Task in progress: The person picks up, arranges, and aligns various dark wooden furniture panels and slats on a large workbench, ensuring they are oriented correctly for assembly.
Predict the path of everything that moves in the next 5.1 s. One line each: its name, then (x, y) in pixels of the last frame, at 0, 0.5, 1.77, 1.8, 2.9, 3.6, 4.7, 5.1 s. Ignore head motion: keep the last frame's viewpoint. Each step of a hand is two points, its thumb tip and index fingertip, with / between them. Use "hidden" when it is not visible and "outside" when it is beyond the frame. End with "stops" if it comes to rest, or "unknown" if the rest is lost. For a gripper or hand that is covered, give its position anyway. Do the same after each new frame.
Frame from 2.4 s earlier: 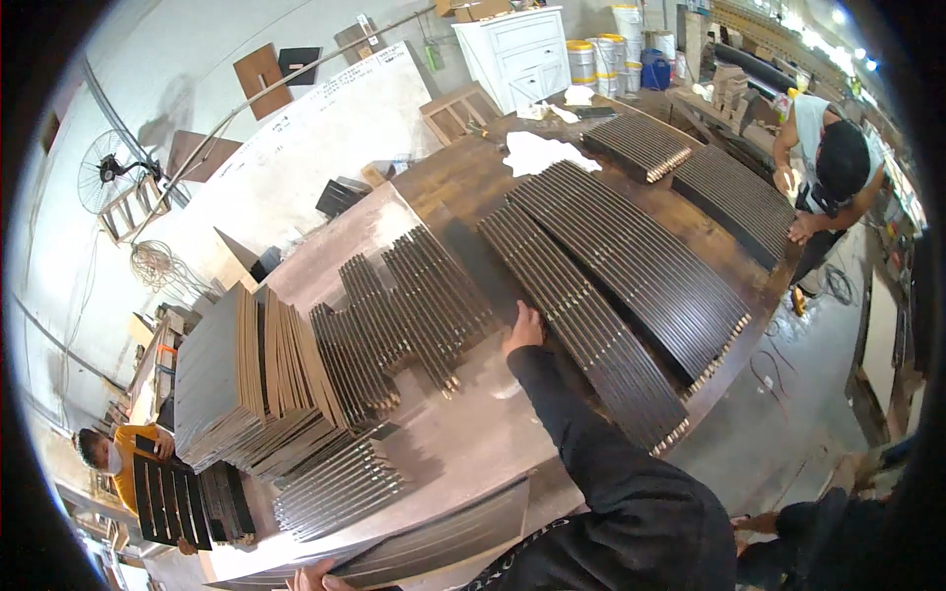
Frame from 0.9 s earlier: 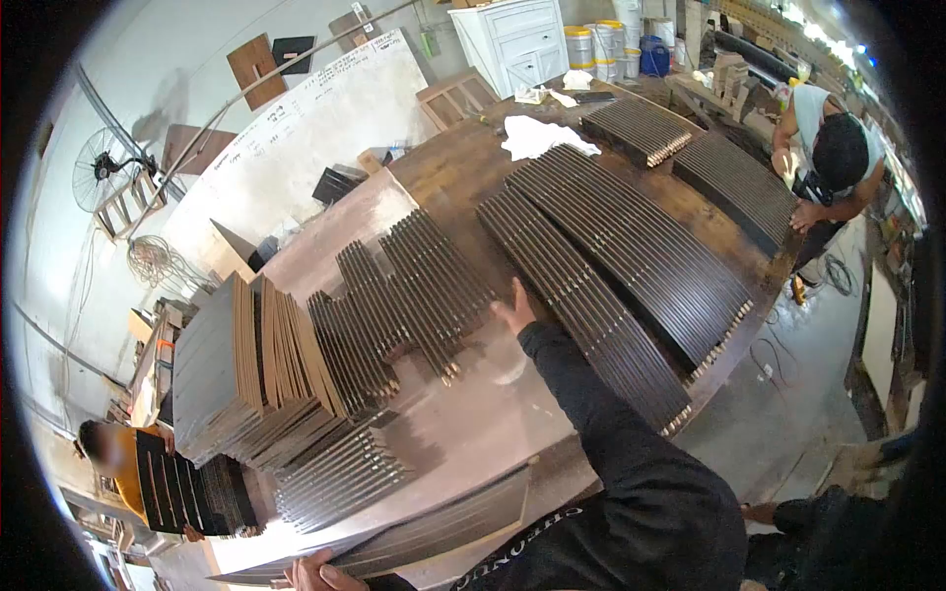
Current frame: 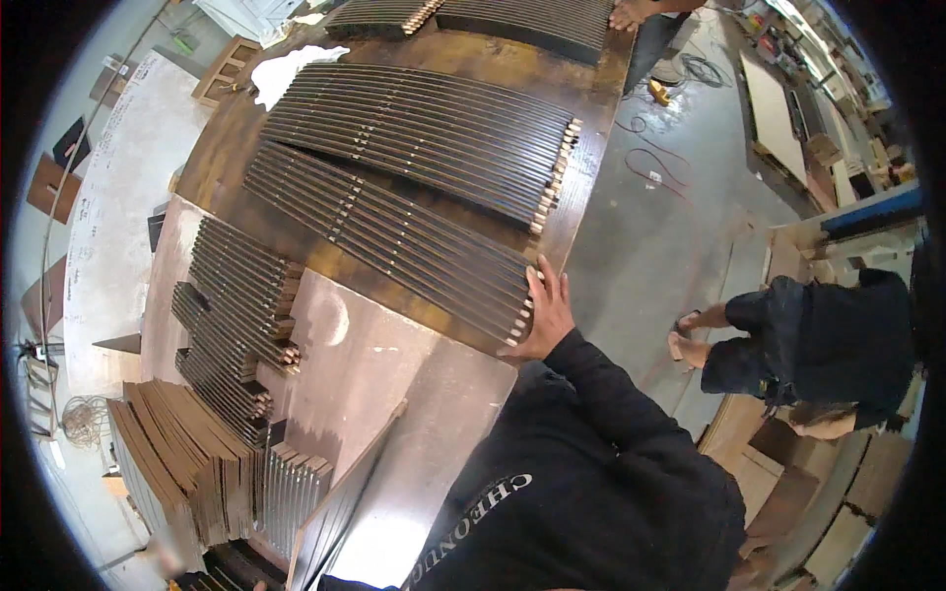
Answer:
dark slotted wooden panel: (343, 495) (351, 512) (316, 575) (314, 575) hidden hidden (347, 491) (293, 512)
long dark wooden rail: hidden hidden hidden hidden (323, 267) (316, 276) (417, 390) (412, 428)
bundle of long dark rails: (381, 236) (382, 241) (357, 248) stops
left hand: outside/(260, 587) outside/(277, 590) outside/(313, 580) (365, 587)/(345, 572) (347, 37)/(329, 28) (344, 34)/(326, 25) (324, 305)/(293, 249) (378, 548)/(355, 532)
right hand: (502, 349)/(529, 267) (501, 340)/(525, 272) (324, 556)/(304, 565) (316, 552)/(309, 561) (241, 461)/(243, 466) (244, 458)/(245, 454) (255, 486)/(252, 493) (250, 449)/(230, 445)

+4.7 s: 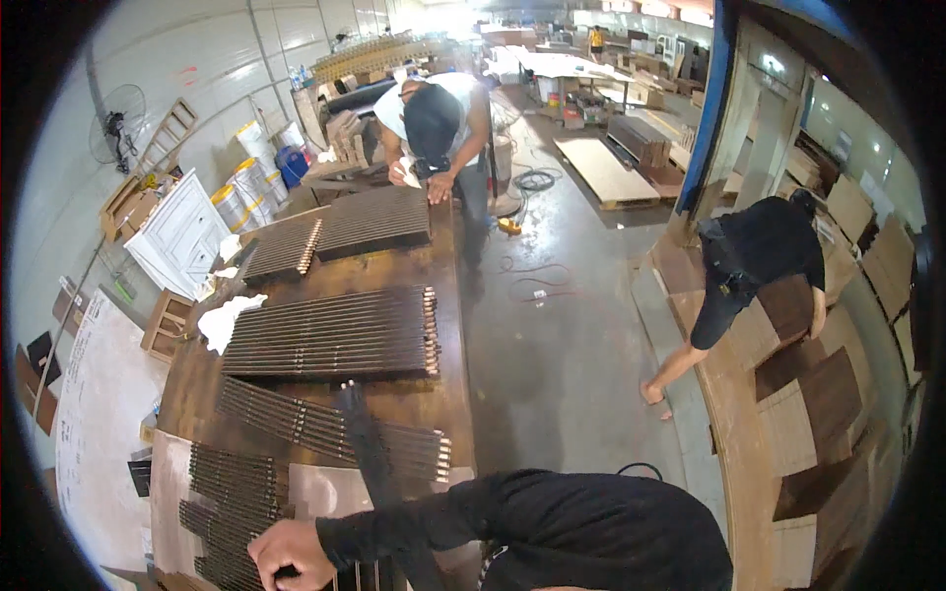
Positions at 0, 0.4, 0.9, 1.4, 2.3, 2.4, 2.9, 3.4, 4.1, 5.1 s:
dark slotted wooden panel: (362, 576) outside outside outside outside outside outside outside outside outside
long dark wooden rail: (384, 488) (423, 560) outside outside outside hidden outside outside outside outside
left hand: (303, 442)/(276, 415) outside unknown
right hand: (285, 584)/outside (276, 559)/(260, 563) (253, 540)/(257, 536) outside (317, 561)/(288, 533) (321, 564)/(292, 534) outside/(289, 579) outside/(292, 582) outside/(291, 582) outside

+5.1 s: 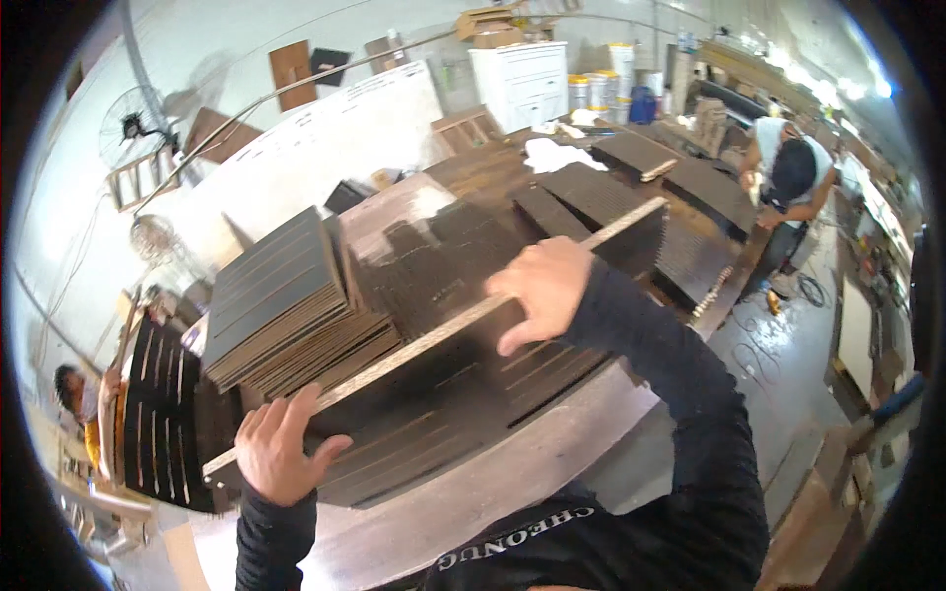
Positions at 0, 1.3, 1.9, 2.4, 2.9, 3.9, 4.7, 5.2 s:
dark slotted wooden panel: (466, 414) (452, 421) (448, 405) (428, 418) (436, 404) (435, 414) (457, 412) (465, 408)
long dark wooden rail: (451, 347) (434, 365) (405, 365) (374, 380) (383, 376) (400, 377) (426, 365) (444, 360)
left hand: (351, 439)/(310, 393) (343, 442)/(304, 406) (262, 454)/(173, 365) (258, 488)/(229, 450) (258, 469)/(255, 454) (233, 487)/(205, 458) (283, 431)/(259, 454) (284, 429)/(259, 446)
right hand: (504, 351)/(507, 298) (481, 362)/(470, 327) (490, 355)/(482, 307) (482, 350)/(475, 304) (492, 349)/(487, 302) (484, 359)/(489, 313) (482, 193)/(519, 166) (513, 202)/(532, 199)

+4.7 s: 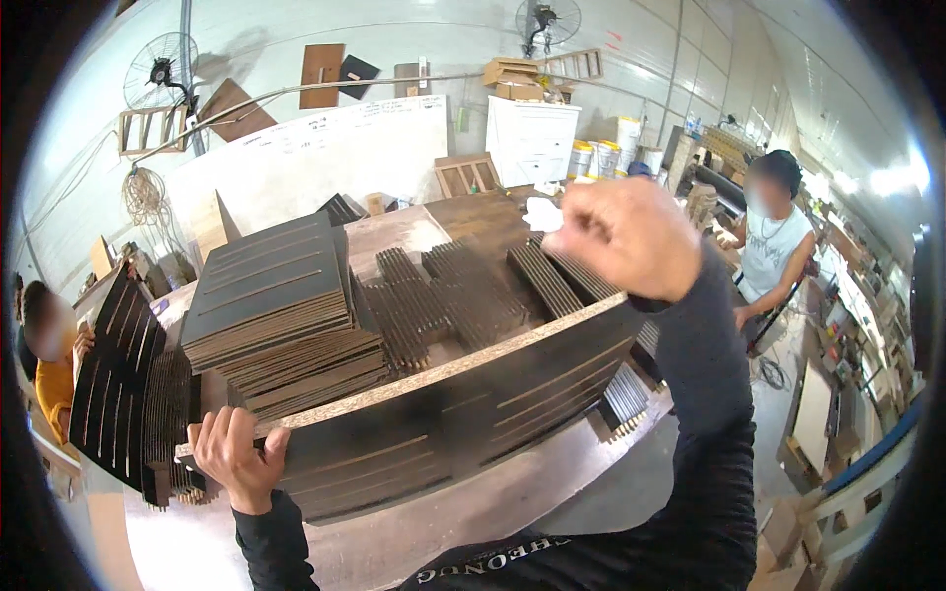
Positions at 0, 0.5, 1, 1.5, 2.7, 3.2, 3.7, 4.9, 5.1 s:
dark slotted wooden panel: (466, 436) (472, 435) (473, 423) (461, 424) (456, 434) (430, 454) (428, 432) (421, 483) (437, 468)
long dark wooden rail: (443, 387) (459, 386) (491, 365) (468, 365) (441, 375) (409, 412) (401, 395) (461, 494) (459, 447)
left hand: (287, 423)/(246, 440) (288, 421)/(248, 433) (276, 411)/(247, 431) (270, 421)/(240, 427) (302, 414)/(245, 423) (317, 441)/(254, 450) (307, 439)/(258, 430) (147, 519)/(138, 501) (302, 515)/(250, 469)
right hand: (551, 244)/(579, 229) (551, 257)/(565, 258) (563, 267)/(570, 273) (576, 253)/(578, 256) (585, 273)/(607, 231) (458, 418)/(459, 376) (460, 408)/(464, 365) (514, 458)/(520, 438) (491, 439)/(507, 414)

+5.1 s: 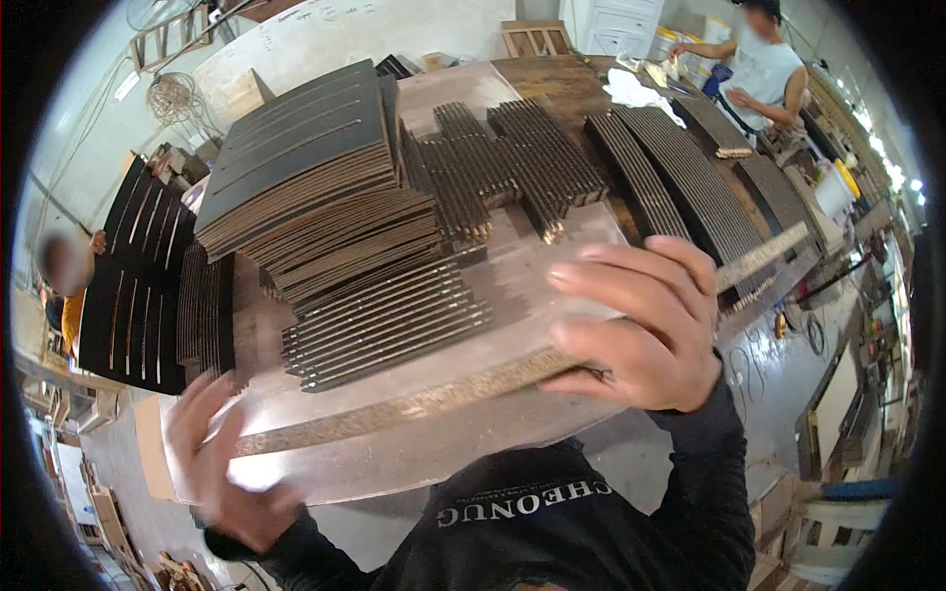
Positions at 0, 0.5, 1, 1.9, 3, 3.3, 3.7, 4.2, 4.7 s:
dark slotted wooden panel: (482, 390) (558, 330) (363, 187) (343, 220) (325, 241) (308, 257) (309, 264) (306, 262) (314, 278)
long dark wooden rail: (517, 374) (526, 244) (55, 217) (76, 306) (103, 306) (126, 314) (130, 320) (137, 325) (145, 347)
left hand: (303, 468)/(242, 404) (359, 342)/(245, 356) (119, 371)/(102, 345) (195, 364)/(196, 351) (217, 355)/(231, 359) (219, 357)/(233, 358) (223, 365)/(238, 364) (222, 368)/(241, 375) (234, 380)/(251, 378)
right hand: (559, 362)/(593, 340) (528, 386)/(502, 391) (573, 238)/(572, 193) (514, 185)/(540, 122) (471, 202)/(493, 143) (465, 199)/(488, 141) (459, 208)/(477, 151) (457, 202)/(477, 150) (458, 220)/(480, 168)

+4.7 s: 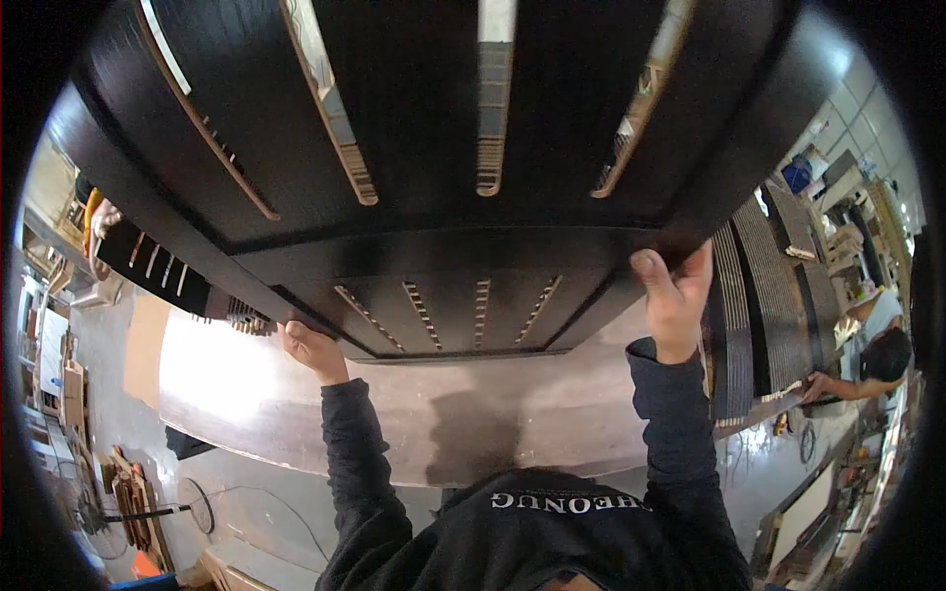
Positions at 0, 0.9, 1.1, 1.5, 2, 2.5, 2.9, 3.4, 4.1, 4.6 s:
dark slotted wooden panel: (443, 251) (671, 310) (765, 364) (779, 389) (643, 274) (654, 282) (599, 270) (659, 289) (687, 306) (598, 288)
long dark wooden rail: (200, 259) (415, 360) (447, 437) (437, 469) (380, 264) (404, 280) (392, 253) (487, 259) (478, 273) (379, 314)
short dark wooden rail: hidden hidden hidden hidden hidden hidden (398, 351) (422, 352) (270, 296) hidden
left hand: (287, 324)/(302, 325) (293, 224)/(226, 181) unknown
right hand: (632, 257)/(663, 217) (841, 232)/(845, 191) unknown

